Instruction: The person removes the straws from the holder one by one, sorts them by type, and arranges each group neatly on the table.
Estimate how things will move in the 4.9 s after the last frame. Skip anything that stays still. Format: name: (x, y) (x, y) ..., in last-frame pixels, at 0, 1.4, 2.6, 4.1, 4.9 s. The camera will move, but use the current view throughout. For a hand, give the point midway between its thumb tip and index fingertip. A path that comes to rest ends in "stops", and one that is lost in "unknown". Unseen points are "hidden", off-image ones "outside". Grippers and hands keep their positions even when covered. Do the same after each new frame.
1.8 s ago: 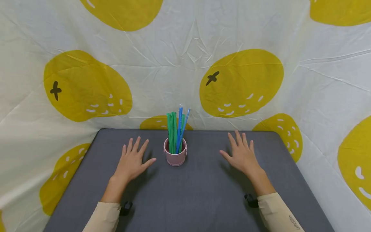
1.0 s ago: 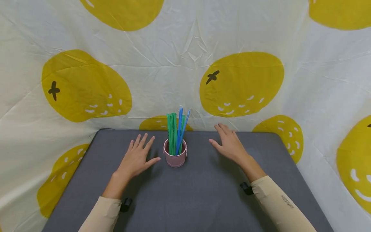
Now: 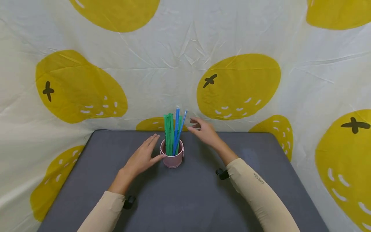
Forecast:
blue wrapped straw: (180, 135) (180, 134) (192, 117) (195, 156) (191, 165)
right hand: (193, 123) (186, 126) (198, 105) (199, 138) (194, 151)

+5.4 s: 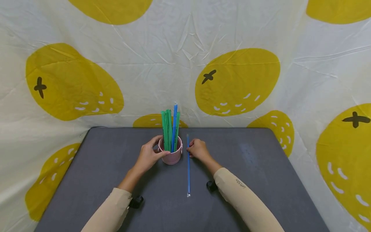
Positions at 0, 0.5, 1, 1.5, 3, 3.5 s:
right hand: (192, 149) (191, 148) (192, 142) (190, 126) (179, 111) (181, 104)

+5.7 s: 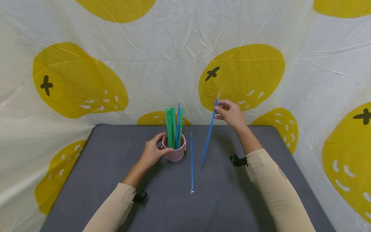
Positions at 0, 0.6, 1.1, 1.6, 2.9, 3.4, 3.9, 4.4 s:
blue wrapped straw: (210, 130) (203, 156) (198, 163) (197, 163) stops
right hand: (219, 106) (207, 131) (201, 139) (200, 142) (199, 141) (199, 140) (199, 132) (191, 118)

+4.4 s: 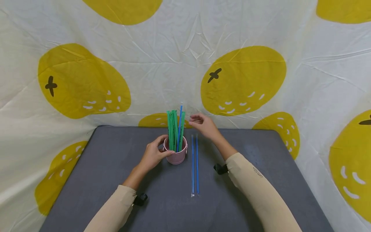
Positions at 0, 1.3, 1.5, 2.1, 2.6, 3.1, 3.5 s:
blue wrapped straw: (180, 130) (180, 128) (181, 126) (182, 123) (182, 125) (184, 123) (188, 117)
right hand: (193, 120) (183, 112) (184, 110) (186, 108) (185, 110) (187, 107) (192, 99)

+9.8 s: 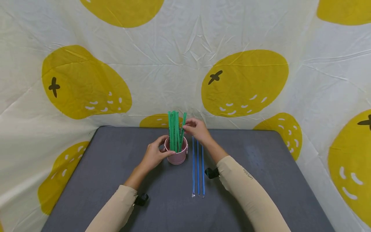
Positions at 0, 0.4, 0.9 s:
green wrapped straw: (183, 132) (184, 129) (189, 123)
right hand: (187, 126) (188, 121) (196, 111)

